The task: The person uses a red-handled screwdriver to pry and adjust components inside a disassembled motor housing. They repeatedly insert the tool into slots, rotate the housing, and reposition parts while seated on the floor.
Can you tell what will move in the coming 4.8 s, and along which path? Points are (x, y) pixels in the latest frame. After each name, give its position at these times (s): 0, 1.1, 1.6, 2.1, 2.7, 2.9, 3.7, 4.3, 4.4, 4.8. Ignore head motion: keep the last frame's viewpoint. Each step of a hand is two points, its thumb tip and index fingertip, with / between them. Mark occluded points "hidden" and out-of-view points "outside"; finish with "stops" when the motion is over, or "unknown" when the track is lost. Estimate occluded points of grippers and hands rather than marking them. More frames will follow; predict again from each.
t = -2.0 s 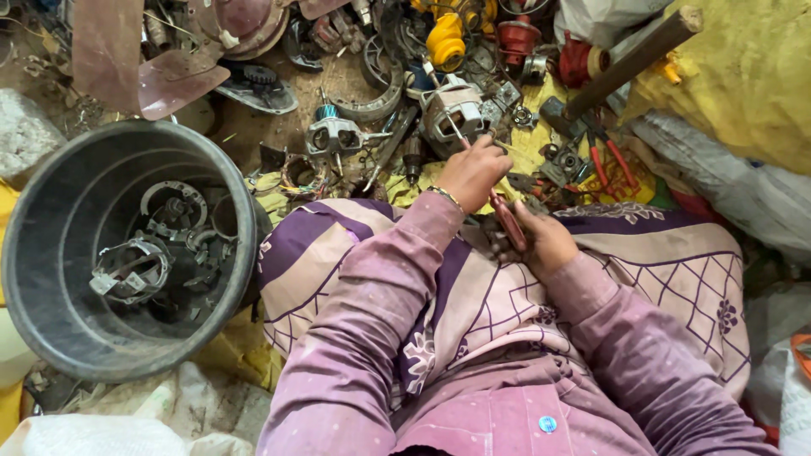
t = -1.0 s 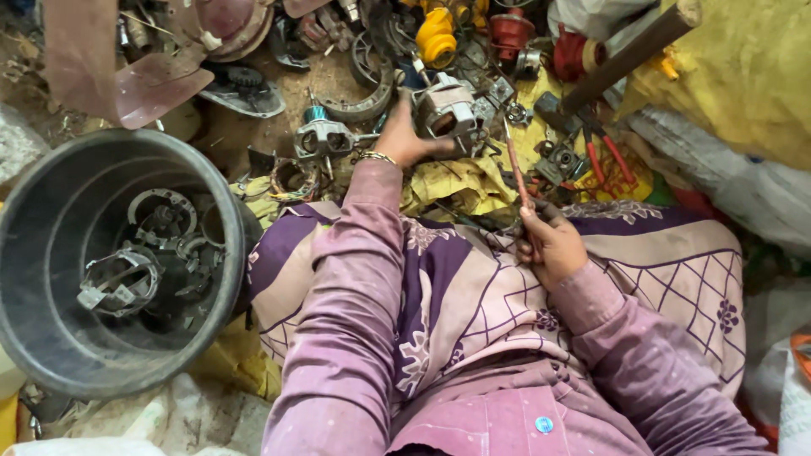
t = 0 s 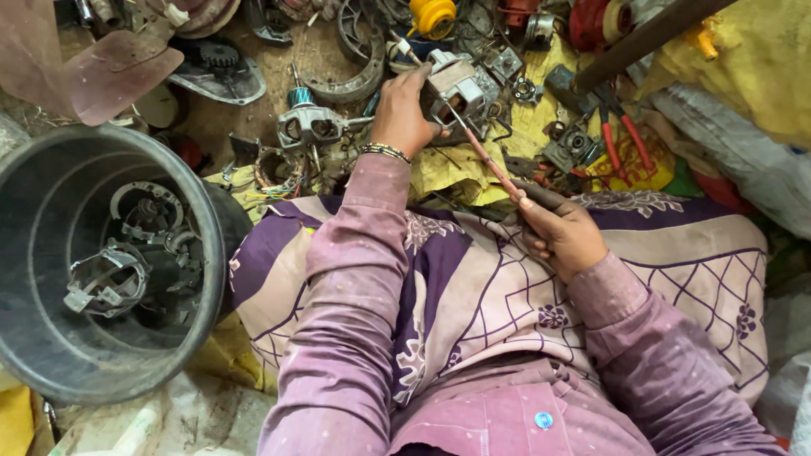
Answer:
left hand: (442, 132)/(428, 63) (446, 134)/(428, 65) (455, 115)/(433, 125) (480, 134)/(482, 148) (479, 129)/(481, 141) (478, 127)/(480, 140) (477, 128)/(476, 138) stops
right hand: (525, 203)/(509, 191) (524, 201)/(514, 180) (517, 202)/(523, 180) (532, 209)/(516, 213) (522, 214)/(523, 201) (522, 216)/(526, 202) (522, 217)/(529, 201) (515, 222)/(532, 201) (522, 214)/(534, 192) (512, 223)/(525, 205)

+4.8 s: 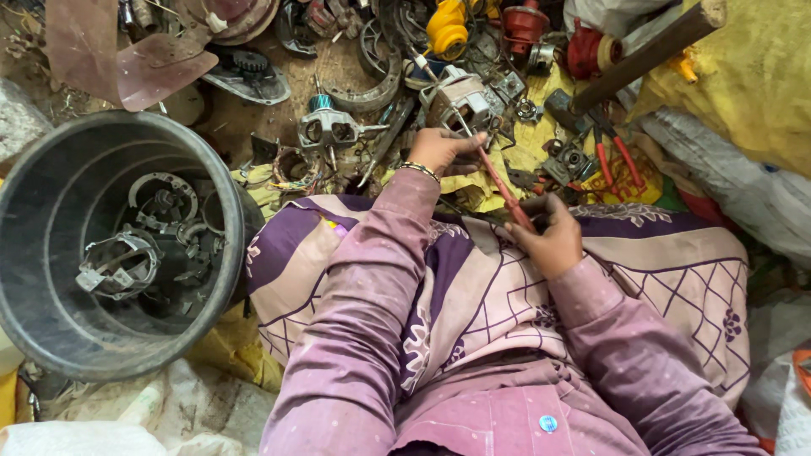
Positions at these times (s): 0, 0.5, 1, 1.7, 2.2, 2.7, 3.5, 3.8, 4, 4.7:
red-handled screwdriver: (497, 179) (499, 176) (501, 174) (499, 177) (497, 176) (496, 177) (495, 184) (516, 171) (563, 177) (515, 186)
left hand: (478, 138)/(472, 145) (479, 136)/(476, 145) (479, 137)/(476, 146) (480, 137)/(481, 142) (479, 136)/(482, 142) (478, 136)/(481, 144) (479, 129)/(471, 123) (469, 110)/(469, 128) (461, 103)/(453, 119) (460, 102)/(451, 117)
right hand: (508, 222)/(521, 207) (514, 219)/(525, 205) (513, 217)/(529, 205) (530, 206)/(530, 200) (530, 210)/(529, 203) (531, 209)/(523, 205) (514, 218)/(525, 194) (527, 208)/(523, 204) (550, 197)/(545, 201) (514, 213)/(512, 215)

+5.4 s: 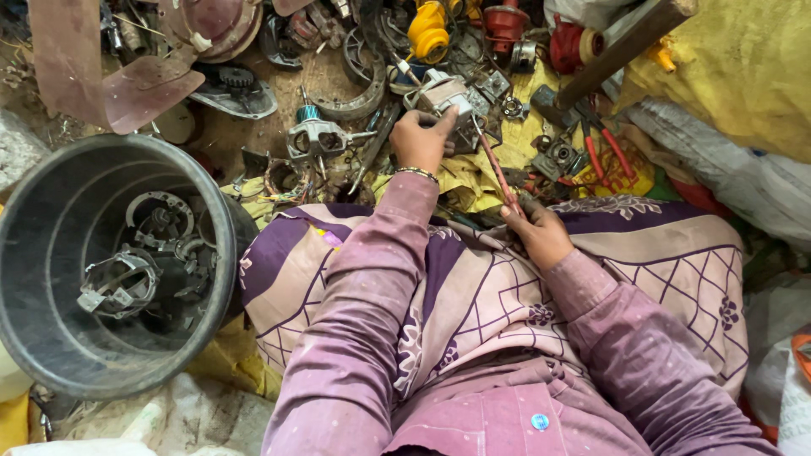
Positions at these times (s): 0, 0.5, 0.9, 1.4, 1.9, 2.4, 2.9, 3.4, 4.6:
red-handled screwdriver: (503, 181) (501, 183) (500, 184) (501, 186) (500, 186) (499, 187) (498, 189) (513, 170) (545, 145)
long thin metal bolt: hidden hidden hidden hidden hidden hidden (424, 92) (328, 90) hidden
left hand: (450, 110)/(441, 125) (442, 105)/(442, 120) (447, 113)/(440, 124) (446, 107)/(439, 125) (440, 111)/(450, 129) (447, 120)/(448, 132) (419, 106)/(429, 100) (341, 93)/(345, 95) (438, 186)/(442, 177)
right hand: (504, 211)/(501, 211) (504, 212)/(502, 216) (503, 213)/(501, 217) (503, 213)/(501, 215) (503, 213)/(501, 217) (501, 213)/(498, 217) (499, 214)/(499, 221) (515, 202)/(508, 208) (552, 170)/(529, 175)

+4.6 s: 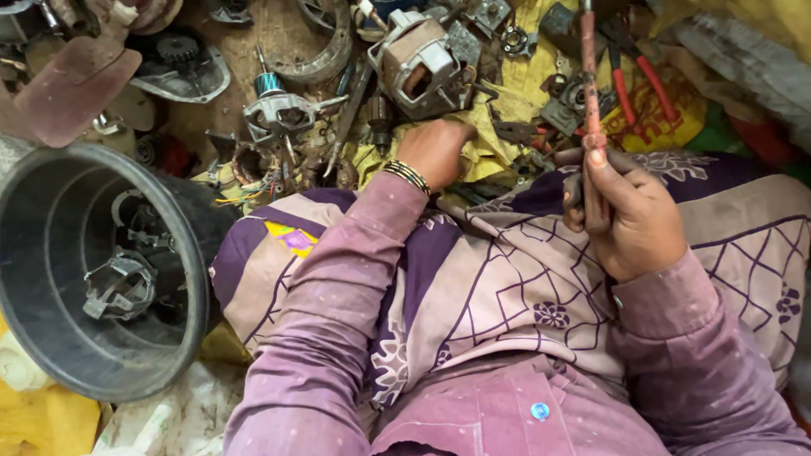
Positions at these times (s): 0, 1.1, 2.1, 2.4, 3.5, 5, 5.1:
red-handled screwdriver: (592, 114) (586, 115) (567, 127) (567, 132) (550, 136) hidden hidden
electric motor with laminated stator: (413, 53) (413, 53) (413, 53) (448, 64) (430, 63) (463, 129) (466, 129)
silver motor end housing: (426, 76) (426, 76) (426, 76) (473, 89) (451, 38) (463, 114) (456, 113)
left hand: (454, 153)/(460, 141) (438, 165)/(428, 154) (402, 75)/(464, 26) (408, 70)/(454, 17) (447, 70)/outside (445, 174)/(457, 99) (444, 182)/(450, 80)
right hand: (600, 153)/(568, 155) (591, 154)/(563, 155) (568, 170)/(549, 167) (565, 171)/(552, 178) (545, 181)/(543, 172) (466, 118)/(454, 125) (466, 124)/(453, 127)

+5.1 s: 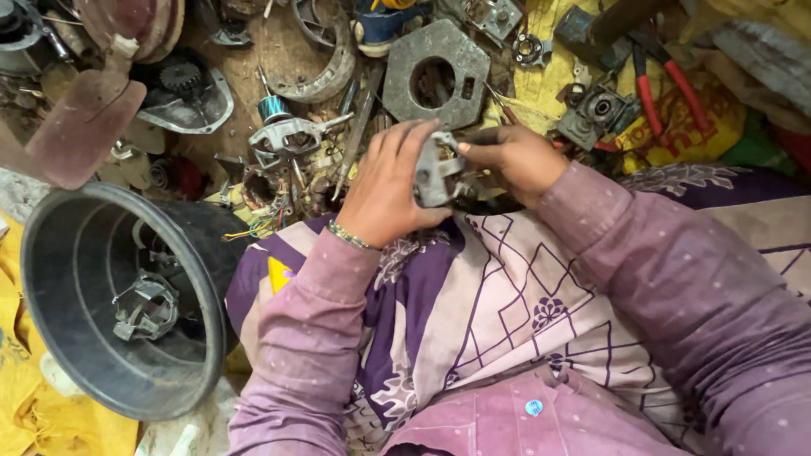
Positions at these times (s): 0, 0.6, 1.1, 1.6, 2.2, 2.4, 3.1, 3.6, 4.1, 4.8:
electric motor with laminated stator: (446, 185) (426, 184) (428, 186) (433, 188) (430, 194) stops
silver motor end housing: (436, 168) (424, 177) (434, 174) (432, 179) (424, 183) (426, 182) (433, 177) (420, 164) (409, 153) (388, 161)
left hand: (440, 216)/(437, 121) (443, 191)/(412, 106) (443, 191)/(421, 112) (446, 212)/(428, 112) (441, 218)/(425, 116) (439, 219)/(429, 119) (442, 213)/(427, 120) (439, 193)/(410, 114) (426, 176)/(391, 107) (346, 100)/(395, 108)
right hand: (465, 149)/(453, 150) (467, 156)/(456, 146) (456, 168)/(456, 137) (459, 156)/(467, 144) (466, 193)/(449, 149) (459, 187)/(455, 153) (450, 159)/(465, 162) (461, 166)/(458, 152) (480, 132)/(481, 115) (466, 150)/(467, 136)

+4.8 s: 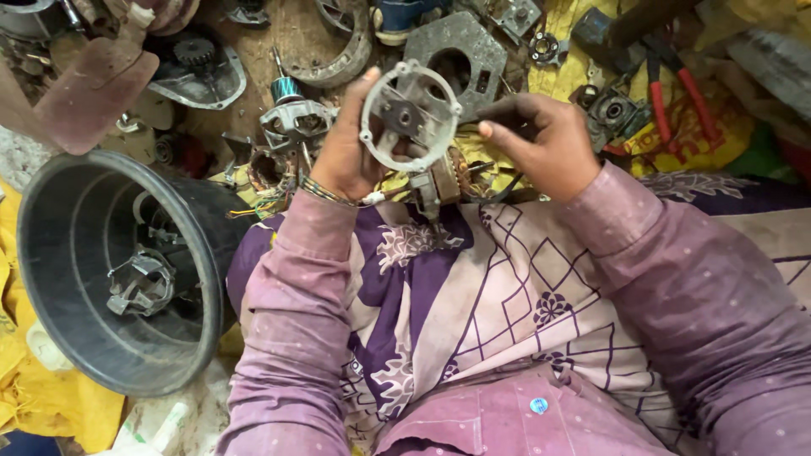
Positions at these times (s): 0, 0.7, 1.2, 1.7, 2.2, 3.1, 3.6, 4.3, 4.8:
red-handled screwdriver: (526, 106) (526, 106) (560, 80) (428, 196) (445, 185) (453, 183) (455, 184) (447, 166) (449, 151)
silver motor end housing: (409, 117) (347, 101) (339, 108) (360, 102) (368, 107) (370, 110) (373, 112) (343, 93) (345, 91)
left hand: (366, 73)/(413, 86) (290, 85)/(331, 70) (274, 85)/(338, 67) (309, 60)/(347, 56) (330, 62)/(364, 60) (334, 67)/(366, 60) (322, 64)/(375, 69) (273, 62)/(340, 43) (278, 67)/(329, 45)
right hand: (483, 131)/(484, 117) (573, 142)/(596, 123) (546, 104)/(547, 98) (466, 233)/(431, 186) (475, 211)/(442, 185) (485, 199)/(448, 178) (481, 208)/(449, 182) (486, 179)/(474, 153) (482, 170)/(498, 146)

